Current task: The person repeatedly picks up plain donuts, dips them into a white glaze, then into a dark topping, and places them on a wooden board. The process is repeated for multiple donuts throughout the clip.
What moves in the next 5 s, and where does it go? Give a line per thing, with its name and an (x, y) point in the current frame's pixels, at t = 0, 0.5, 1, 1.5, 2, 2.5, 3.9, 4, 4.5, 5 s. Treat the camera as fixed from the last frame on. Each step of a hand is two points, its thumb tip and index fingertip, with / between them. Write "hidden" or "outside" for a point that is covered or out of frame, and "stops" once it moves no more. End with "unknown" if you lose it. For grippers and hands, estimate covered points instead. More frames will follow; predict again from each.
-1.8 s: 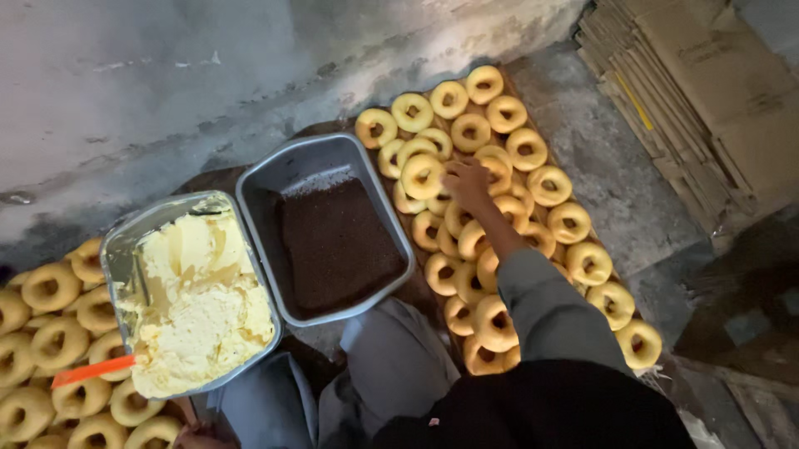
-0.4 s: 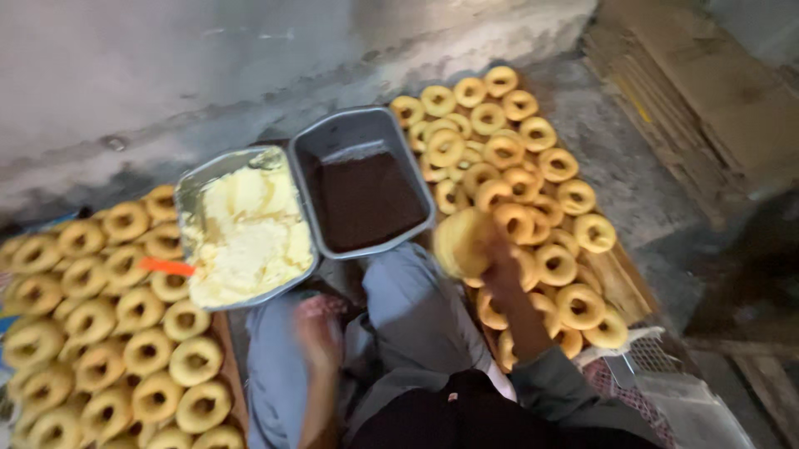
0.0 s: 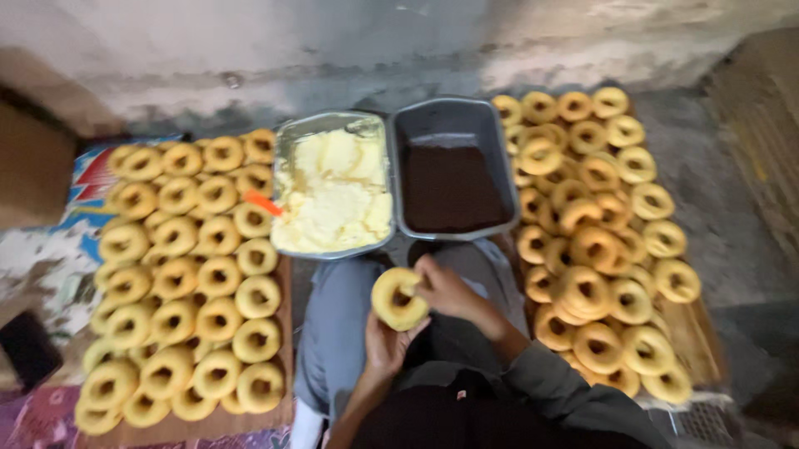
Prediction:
ring donut (first chocolate-sprinkled): (399, 297) (340, 255) (308, 248) (319, 230) (315, 267) (313, 218) (358, 265) (364, 262) (351, 252) (394, 241)
ring donut (second chocolate-sprinkled): (436, 276) (330, 304) (309, 283) (316, 283) (310, 281) (290, 272) (334, 263) (338, 261) (345, 273) (343, 262)
left hand: (374, 303)/(398, 290) (290, 314)/(321, 292) (273, 292)/(295, 267) (275, 291)/(300, 265) (284, 277)/(310, 259) (252, 287)/(272, 259) (331, 277)/(329, 260) (335, 277)/(328, 256) (312, 263)/(345, 245) (310, 266)/(336, 247)
right hand: (417, 283)/(421, 268) (342, 273)/(332, 255) (322, 257)/(306, 249) (318, 257)/(301, 245) (335, 282)/(323, 265) (319, 242)/(306, 224) (366, 259)/(359, 252) (368, 259)/(364, 244) (370, 279)/(354, 255) (410, 259)/(389, 237)

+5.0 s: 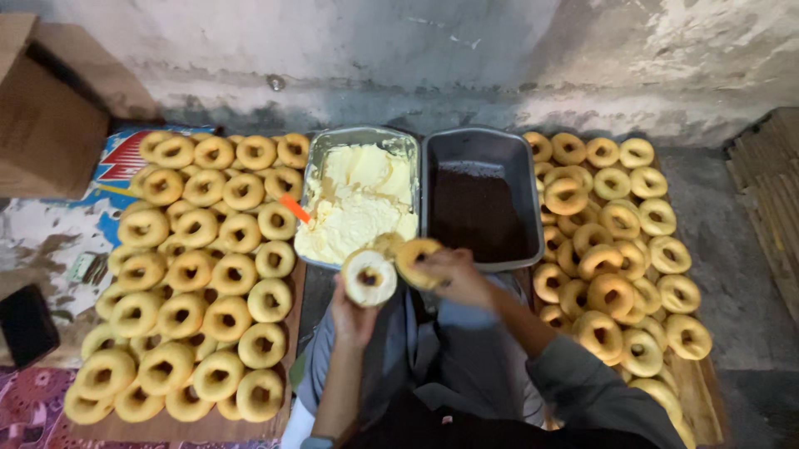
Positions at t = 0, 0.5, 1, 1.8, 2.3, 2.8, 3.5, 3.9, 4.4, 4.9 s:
ring donut (first chocolate-sprinkled): (421, 262) (480, 227) (637, 294) (725, 418) (722, 414) (714, 421) stops
ring donut (second chocolate-sprinkled): (368, 277) (383, 308) (381, 303) (380, 291) (383, 295) (418, 310) (470, 234) (473, 233) (505, 270) (507, 280)
left hand: (337, 276)/(364, 261) (352, 302)/(379, 292) (355, 298)/(379, 288) (359, 284)/(379, 275) (362, 286)/(383, 276) (399, 295)/(421, 293) (382, 306)/(391, 302) (356, 311)/(348, 294) (333, 301)/(325, 277) (326, 293)/(287, 254)
right hand: (437, 283)/(419, 258) (480, 232)/(476, 220) (667, 313)/(659, 296) (765, 437)/(757, 425) (782, 432)/(763, 428) (674, 353)/(690, 355) (475, 228)/(473, 219) (488, 225)/(478, 215) (533, 276)/(521, 261) (536, 289)/(526, 268)

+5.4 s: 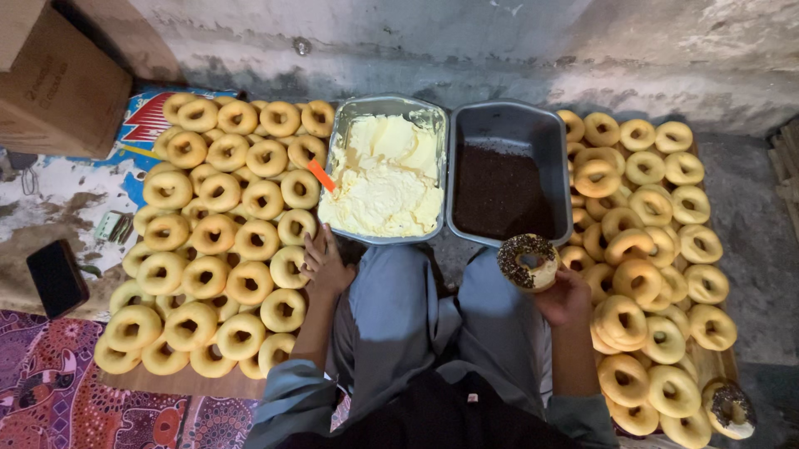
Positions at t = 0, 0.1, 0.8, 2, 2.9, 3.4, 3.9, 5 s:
ring donut (second chocolate-sprinkled): (528, 262) (529, 261) (571, 264) (731, 379) stops
ring donut (third chocolate-sprinkled): (712, 327) (712, 327) (712, 327) (712, 327) (717, 323) (728, 275) (507, 285) (380, 210)
ring donut (fourth chocolate-sprinkled): (705, 284) (705, 284) (705, 284) (705, 284) (705, 284) (704, 274) hidden (358, 260)
left hand: (356, 267)/(322, 223) (355, 268)/(323, 228) (409, 276)/(404, 260) (422, 273)/(414, 247) (415, 261)/(401, 238) (372, 264)/(345, 246) (482, 268)/(508, 266) (331, 258)/(351, 242)
right hand: (559, 273)/(547, 250) (561, 271)/(547, 249) (609, 283)/(596, 259) (729, 387)/(781, 387) (730, 325)/(758, 337) (739, 276)/(757, 286) (523, 278)/(525, 256) (383, 230)/(373, 215)

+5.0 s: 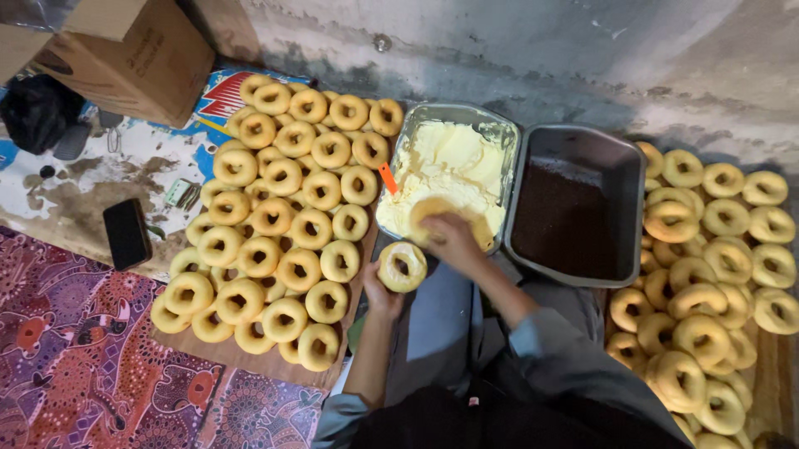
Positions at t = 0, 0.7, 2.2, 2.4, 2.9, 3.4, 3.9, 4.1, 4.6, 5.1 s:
ring donut (third chocolate-sprinkled): (432, 221) (414, 256) (406, 266) (436, 244) (461, 252) (479, 271) (553, 245) (561, 243) (723, 347) outside
ring donut (fourth chocolate-sprinkled): (401, 266) (400, 269) (395, 282) (418, 277) (433, 281) (452, 291) (447, 289) (449, 288) (441, 285) (447, 282)
left hand: (376, 259)/(398, 247) (381, 257)/(404, 248) (378, 266)/(400, 257) (396, 271)/(416, 264) (414, 269)/(435, 261) (434, 271)/(459, 269) (423, 278)/(445, 277) (424, 276)/(448, 275) (420, 273)/(441, 270) (435, 269)/(453, 264)
right hand: (433, 242)/(425, 225) (429, 272)/(420, 246) (418, 284)/(406, 261) (431, 276)/(421, 252) (456, 279)/(452, 253) (478, 307)/(476, 271) (551, 245)/(554, 232) (553, 258)/(551, 240) (748, 371)/(740, 356) outside

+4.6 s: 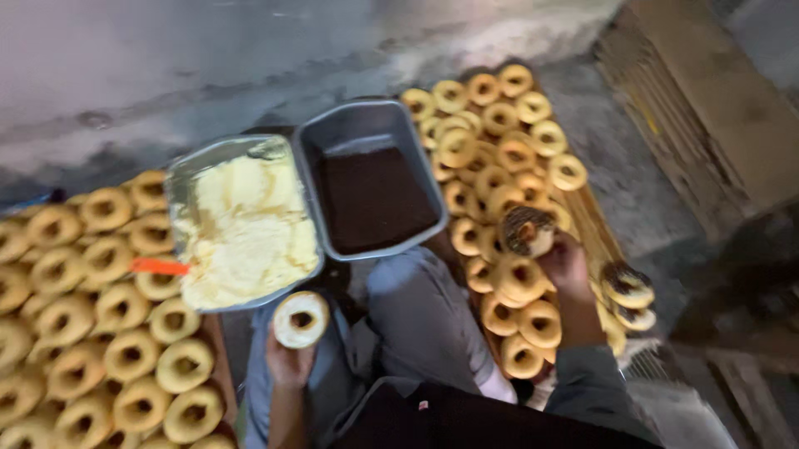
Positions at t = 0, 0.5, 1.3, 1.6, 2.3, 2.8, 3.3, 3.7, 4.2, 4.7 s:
ring donut (third chocolate-sprinkled): (527, 231) (620, 255) (617, 266) (617, 266) (617, 266) (617, 266) (617, 266) (624, 260) hidden hidden
ring donut (fourth chocolate-sprinkled): (301, 319) (299, 317) (402, 298) (388, 222) (505, 228) (617, 236) (610, 242) (614, 239) (610, 236) (608, 242)
left hand: (270, 324)/(291, 308) (273, 316)/(294, 298) (356, 299)/(371, 294) (274, 329)/(290, 314) (270, 325)/(288, 308) (276, 320)/(295, 302) (279, 319)/(296, 300) (282, 315)/(298, 296) (279, 315)/(295, 296) (274, 311)/(294, 293)
right hand: (551, 238)/(542, 229) (644, 253)/(643, 247) (417, 270)/(405, 267) (388, 216)/(387, 202) (535, 227)/(525, 221) (635, 237)/(646, 228) (619, 265)/(659, 244) (602, 272)/(645, 244) (593, 248)/(637, 222) (569, 194)/(593, 172)

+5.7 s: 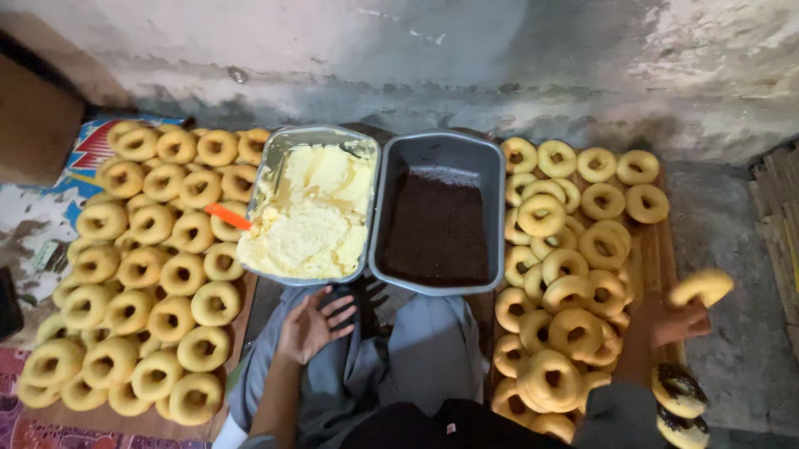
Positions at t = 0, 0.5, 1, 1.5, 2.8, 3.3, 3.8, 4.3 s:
plain ring donut: (699, 288) (353, 343) (312, 331) (292, 248) (274, 277) (296, 303) (309, 305) (318, 290)
plain ring donut: (487, 272) (401, 289) (330, 311) (292, 303) (292, 302) (311, 293) (312, 295) (329, 302)
left hand: (304, 297)/(330, 289) (363, 328)/(375, 301) (279, 314)/(314, 301) (242, 314)/(263, 294) (238, 300)/(268, 284) (266, 297)/(286, 284) (260, 311)/(287, 290) (273, 305)/(304, 294)
right hand: (665, 287)/(708, 291) (368, 357)/(372, 333) (303, 320)/(309, 308) (281, 282)/(273, 264) (281, 307)/(260, 286) (295, 333)/(294, 314) (300, 340)/(301, 310) (309, 325)/(301, 300)

